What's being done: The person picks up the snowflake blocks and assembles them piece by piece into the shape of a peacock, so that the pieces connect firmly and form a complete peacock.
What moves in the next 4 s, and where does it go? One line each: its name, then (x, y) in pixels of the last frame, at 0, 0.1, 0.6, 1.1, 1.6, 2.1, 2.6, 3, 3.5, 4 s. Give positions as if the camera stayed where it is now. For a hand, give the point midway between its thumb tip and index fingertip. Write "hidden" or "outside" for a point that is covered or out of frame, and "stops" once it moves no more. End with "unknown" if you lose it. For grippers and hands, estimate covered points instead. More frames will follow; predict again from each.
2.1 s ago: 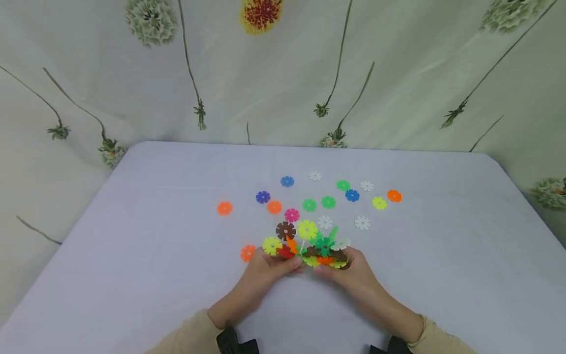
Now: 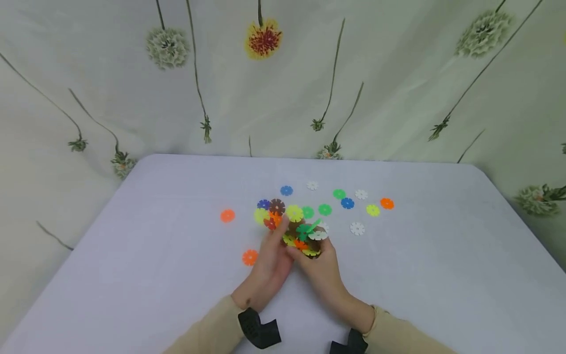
multicolored snowflake block assembly: (291, 229) (290, 230) (284, 247) (284, 253) (285, 257) (284, 259) (282, 259) (281, 259) (281, 258) (279, 251)
blue snowflake block: (348, 204) (348, 204) (348, 204) (346, 202) (328, 233) (310, 248) (306, 249) (304, 249) (301, 249) (301, 234)
left hand: (279, 213) (277, 212) (270, 220) (278, 233) (282, 243) (284, 247) (281, 248) (280, 249) (278, 247) (278, 237)
right hand: (285, 235) (286, 237) (317, 247) (336, 203) (319, 232) (302, 250) (298, 254) (296, 253) (293, 251) (328, 228)

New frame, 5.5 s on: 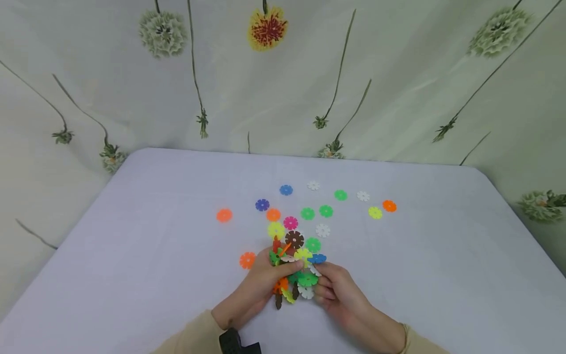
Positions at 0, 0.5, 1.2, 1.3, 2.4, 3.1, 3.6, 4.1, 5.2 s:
blue snowflake block: (317, 260) (313, 266) (312, 266) (314, 270) (314, 262) (317, 273) (315, 275) (316, 277) (316, 256)
white snowflake block: (312, 268) (306, 278) (308, 279) (310, 283) (311, 276) (312, 285) (311, 287) (309, 290) (324, 344)
yellow snowflake block: (375, 212) (375, 212) (375, 212) (375, 212) (374, 212) (312, 254) (315, 259) (312, 266) (311, 245)
right hand: (306, 269) (299, 282) (297, 278) (297, 278) (363, 210) (307, 250) (310, 257) (308, 265) (312, 343)

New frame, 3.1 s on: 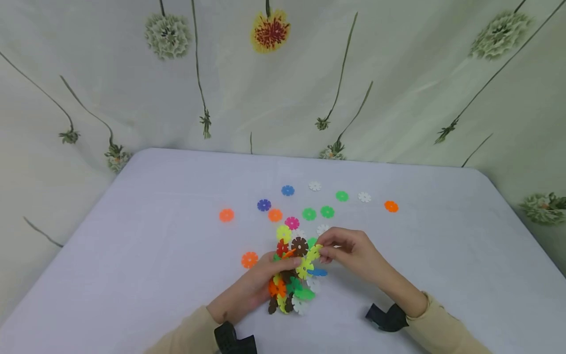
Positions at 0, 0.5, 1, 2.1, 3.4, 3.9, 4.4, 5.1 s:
blue snowflake block: (317, 272) (316, 275) (317, 277) (317, 256) (323, 256) (321, 256) (317, 251) (314, 256)
white snowflake block: (313, 284) (312, 286) (310, 289) (324, 343) (325, 269) (317, 265) (315, 262) (312, 268)
yellow snowflake block: (313, 254) (317, 259) (313, 266) (313, 245) (319, 247) (316, 246) (312, 243) (310, 246)
right hand: (308, 249) (311, 257) (309, 265) (313, 342) (314, 275) (308, 272) (304, 267) (303, 274)

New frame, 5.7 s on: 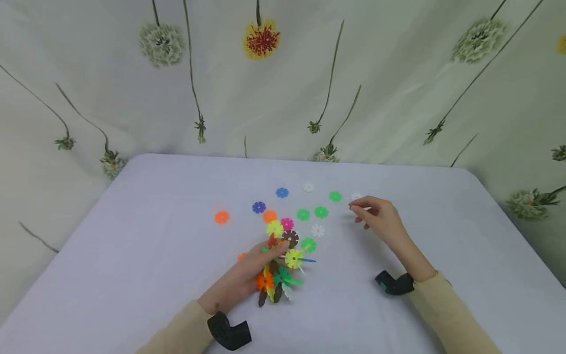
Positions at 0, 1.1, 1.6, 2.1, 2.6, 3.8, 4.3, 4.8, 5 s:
multicolored snowflake block assembly: (281, 264) (285, 276) (283, 280) (282, 284) (282, 278) (284, 279) (285, 278) (285, 282) (283, 284)
blue snowflake block: (308, 261) (311, 282) (310, 286) (307, 291) (306, 284) (309, 280) (311, 277) (313, 284) (311, 286)
white snowflake block: (302, 270) (302, 290) (301, 295) (298, 300) (297, 294) (300, 291) (304, 287) (303, 295) (302, 297)
yellow snowflake block: (305, 250) (313, 269) (311, 272) (309, 276) (307, 269) (309, 267) (309, 266) (311, 271) (309, 273)
green snowflake block: (335, 197) (310, 245) (307, 247) (307, 257) (309, 251) (308, 248) (308, 249) (311, 254) (310, 257)
green snowflake block: (321, 212) (321, 212) (321, 212) (321, 212) (321, 212) (321, 212) (317, 220) (306, 242) (305, 246)
left hand: (271, 242) (281, 252) (279, 256) (287, 258) (286, 252) (289, 252) (277, 248) (286, 252) (286, 253)
right hand: (335, 209) (305, 249) (302, 253) (300, 258) (299, 256) (306, 235) (306, 218) (296, 236) (296, 239)

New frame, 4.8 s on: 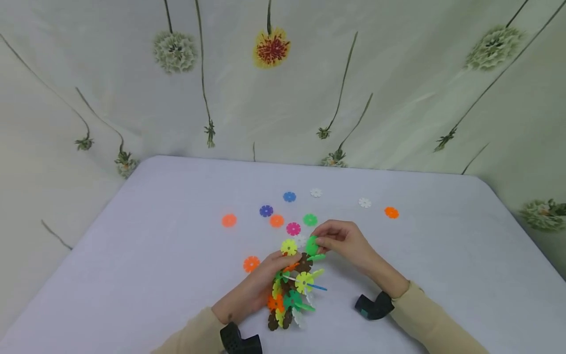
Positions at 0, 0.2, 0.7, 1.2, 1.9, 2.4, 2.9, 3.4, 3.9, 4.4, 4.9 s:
blue snowflake block: (318, 287) (317, 289) (314, 292) (311, 299) (314, 290) (318, 277) (315, 276) (319, 282) (315, 275) (311, 283) (310, 282)
white snowflake block: (309, 297) (307, 299) (305, 301) (301, 307) (305, 297) (312, 290) (309, 288) (314, 293) (312, 289) (304, 296) (304, 295)
yellow snowflake block: (317, 274) (315, 276) (313, 278) (312, 285) (313, 277) (314, 266) (310, 266) (315, 270) (310, 265) stops
green snowflake block: (317, 258) (317, 261) (315, 266) (315, 274) (314, 264) (312, 252) (308, 253) (307, 251) (298, 247) (302, 250) (304, 252)
green snowflake block: (312, 246) (311, 249) (308, 254) (308, 261) (306, 253) (304, 244) (298, 244) (297, 245) (288, 243) (289, 245) (292, 245)
white snowflake block: (324, 238) (324, 238) (324, 238) (324, 238) (324, 238) (324, 238) (317, 255) (310, 255) (304, 256) (304, 260) (303, 261)
right hand: (303, 239) (303, 243) (302, 250) (302, 259) (303, 241) (314, 247) (309, 256) (302, 258) (299, 255) (300, 263) (300, 264)

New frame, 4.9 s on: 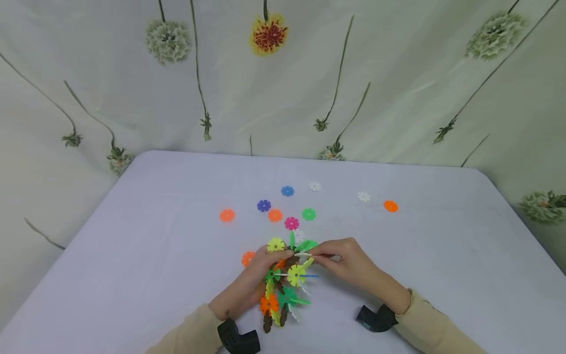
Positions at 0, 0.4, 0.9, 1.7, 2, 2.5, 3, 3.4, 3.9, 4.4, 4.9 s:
blue snowflake block: (310, 276) (309, 276) (319, 286) (319, 289) (320, 290) (322, 289) (320, 287) (322, 285) (323, 283) (322, 283) (320, 288)
white snowflake block: (304, 289) (300, 287) (310, 295) (310, 298) (311, 299) (314, 298) (311, 297) (314, 295) (316, 294) (314, 293) (310, 297)
yellow snowflake block: (308, 263) (308, 264) (320, 274) (319, 276) (320, 278) (322, 277) (320, 275) (321, 273) (322, 271) (321, 271) (320, 275)
green snowflake block: (303, 246) (309, 246) (314, 249) stops
green snowflake block: (292, 239) (298, 234) (306, 246) hidden hidden hidden hidden hidden hidden hidden hidden
white snowflake block: (303, 255) (309, 257) (319, 266) stops
green snowflake block: (309, 214) (309, 214) (307, 217) (306, 237) (308, 231) (305, 233) (305, 233) (306, 232) (306, 233) stops
left hand: (284, 254) (273, 238) (284, 241) (285, 246) (286, 248) (284, 243) (285, 245) stops
right hand: (300, 258) (307, 240) (295, 217) (300, 236) (301, 230) (299, 229) (300, 229) (300, 229) (300, 229) (300, 232) (301, 236)

